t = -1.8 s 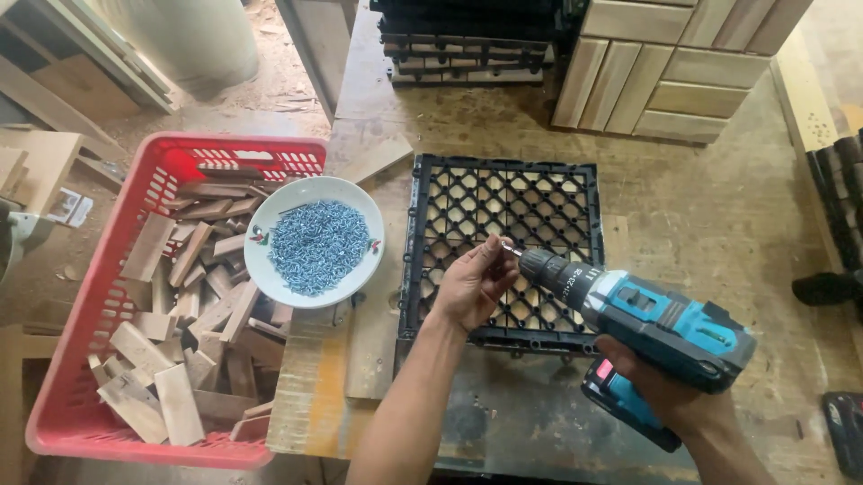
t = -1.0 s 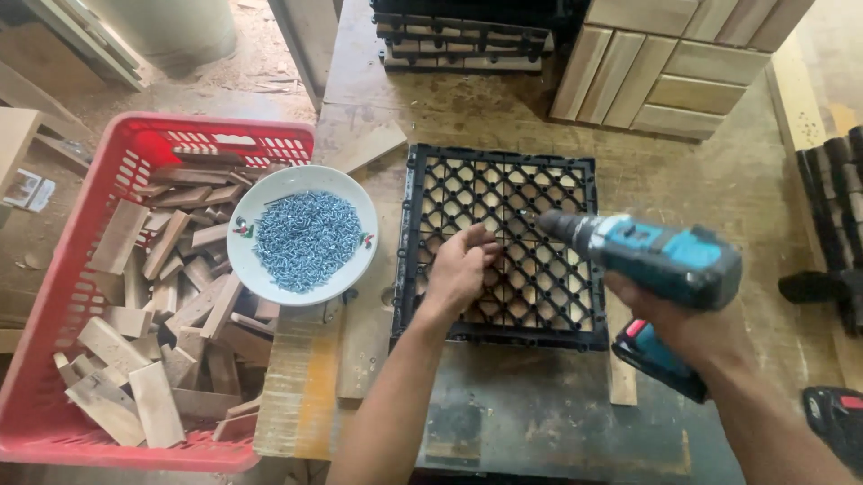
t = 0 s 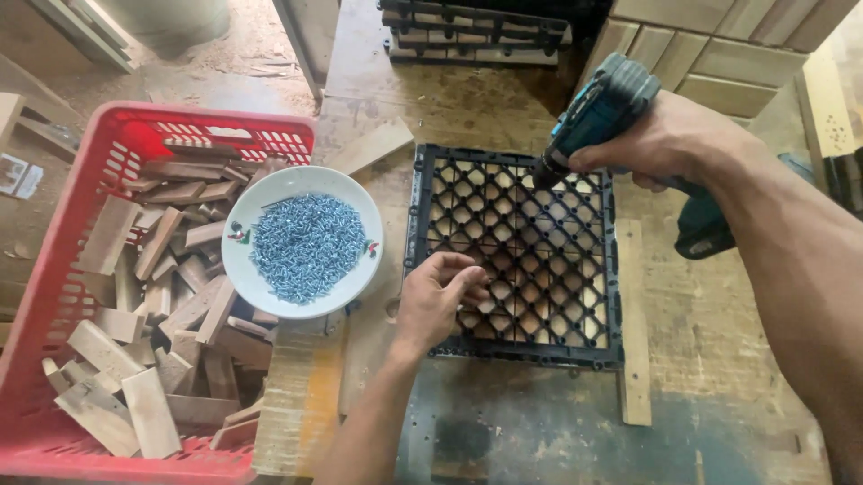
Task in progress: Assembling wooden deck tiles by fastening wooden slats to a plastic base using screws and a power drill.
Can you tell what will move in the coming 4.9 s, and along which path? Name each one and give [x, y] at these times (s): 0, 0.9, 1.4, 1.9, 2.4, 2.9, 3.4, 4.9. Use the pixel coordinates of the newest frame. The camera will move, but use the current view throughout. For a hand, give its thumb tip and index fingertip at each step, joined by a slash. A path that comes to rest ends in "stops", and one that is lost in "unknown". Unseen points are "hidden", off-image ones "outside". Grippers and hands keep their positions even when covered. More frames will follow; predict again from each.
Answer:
teal cordless drill: [603, 110] [688, 356] [656, 377] [642, 333] [617, 219] [565, 150] [572, 199] [595, 363]
black drill battery with red button: [708, 236] [635, 448] [622, 442] [640, 404] [663, 353] [682, 262] [726, 257] hidden
left hand: [479, 269]/[476, 267] [482, 256]/[488, 259] [500, 262]/[507, 268] [500, 242]/[520, 262] [307, 250]/[303, 240] [329, 264]/[320, 262] [331, 261]/[320, 257] [457, 251]/[484, 254]
right hand: [571, 163]/[621, 171] [639, 373]/[649, 406] [608, 398]/[613, 376] [603, 364]/[634, 318] [578, 248]/[602, 242] [540, 199]/[577, 190] [550, 241]/[575, 206] [572, 389]/[591, 311]

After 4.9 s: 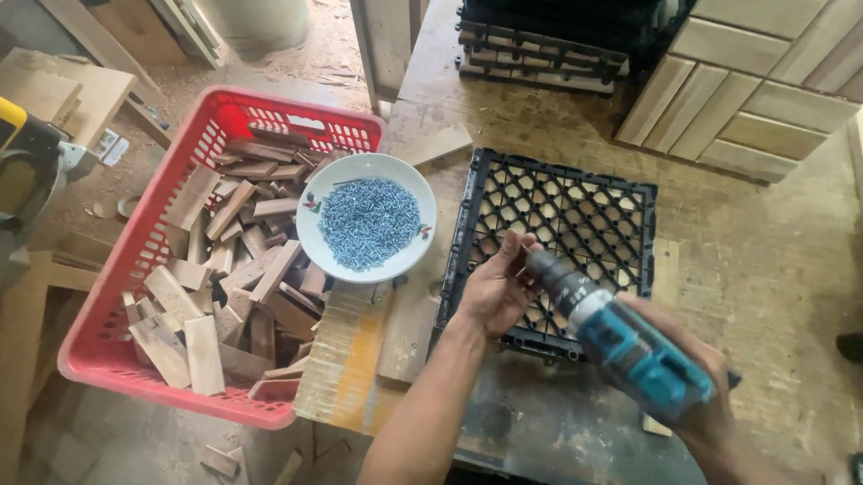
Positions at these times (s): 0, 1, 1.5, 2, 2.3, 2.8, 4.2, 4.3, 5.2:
teal cordless drill: [627, 348] [587, 158] [579, 183] [714, 292] [816, 328] [781, 381] [758, 388] [746, 391] [821, 387]
black drill battery with red button: hidden [667, 231] [722, 225] [693, 455] outside outside [751, 443] [764, 432] [767, 340]
left hand: [508, 235]/[531, 246] [529, 275]/[483, 214] [526, 272]/[486, 221] [559, 348]/[558, 316] [585, 354]/[614, 368] [548, 295]/[571, 341] [634, 360]/[645, 362] [636, 361]/[657, 362] [572, 359]/[577, 329]
right hand: [602, 371]/[629, 299] [562, 203]/[577, 173] [557, 219]/[578, 200] [637, 311]/[649, 321] [748, 335]/[697, 303] [689, 354]/[681, 320] [791, 435]/[807, 365] [788, 431]/[785, 363] [684, 334]/[745, 315]

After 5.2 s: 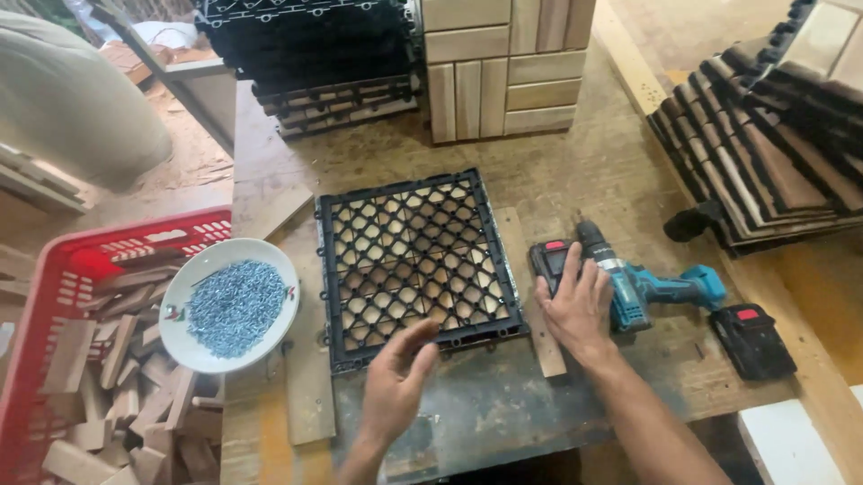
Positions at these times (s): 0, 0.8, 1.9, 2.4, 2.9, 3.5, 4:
wooden deck tile with black plastic grid base: [415, 267] [414, 261] [414, 263] [425, 204] [426, 156] [437, 225] [429, 223]
left hand: [435, 349]/[436, 321] [346, 364]/[356, 298] [332, 314]/[335, 280] [324, 233]/[308, 209] [333, 195]/[318, 187] [337, 273]/[330, 273] [317, 301]/[315, 276]
right hand: [541, 281]/[578, 245] [510, 328]/[476, 287] [510, 330]/[475, 280] [487, 201]/[499, 167] [471, 161]/[483, 135] [534, 218]/[526, 216] [546, 273]/[522, 201]

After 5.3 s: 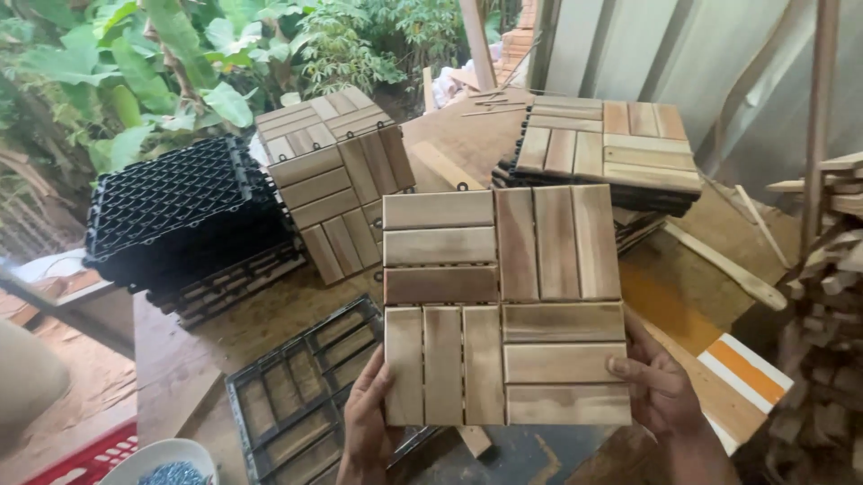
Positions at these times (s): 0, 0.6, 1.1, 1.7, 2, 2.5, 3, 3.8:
teal cordless drill: [516, 340] [516, 340] [516, 340] [516, 340] [516, 340] [516, 340] [527, 336] [462, 413]
black drill battery with red button: [618, 352] [618, 352] [618, 352] [618, 352] [611, 348] [460, 383] [393, 460] [368, 463]
wooden deck tile with black plastic grid base: [502, 304] [539, 258] [609, 162] [603, 134] stops
left hand: [390, 368]/[393, 337] [414, 273]/[447, 244] [497, 180]/[520, 168] [566, 232]/[552, 210] [558, 342]/[554, 327] [422, 363]/[448, 329] [348, 455]/[374, 423] [317, 482]/[341, 425]
right hand: [614, 362]/[607, 304] [676, 278]/[631, 266] [736, 190]/[718, 157] [679, 215]/[715, 202] [603, 366]/[618, 320] [498, 370]/[500, 320] [564, 345]/[511, 300] [424, 441]/[405, 418]

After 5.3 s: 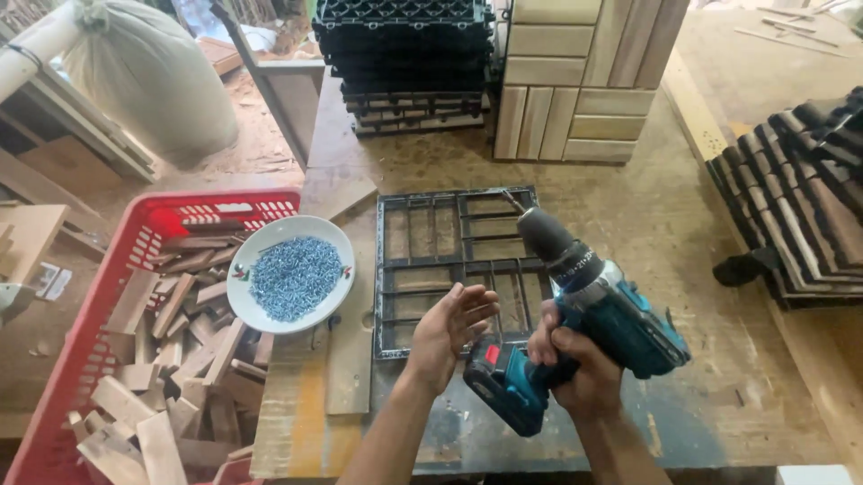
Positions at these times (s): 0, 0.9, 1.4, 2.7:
teal cordless drill: [607, 313] [658, 289] [656, 294] [657, 302]
black drill battery with red button: [503, 388] [757, 330] [762, 303] [756, 317]
left hand: [454, 288]/[486, 290] [427, 370]/[414, 339] [418, 358]/[417, 339] [423, 361]/[415, 336]
right hand: [552, 332]/[555, 312] [660, 315]/[671, 254] [701, 322]/[659, 266] [574, 356]/[562, 336]

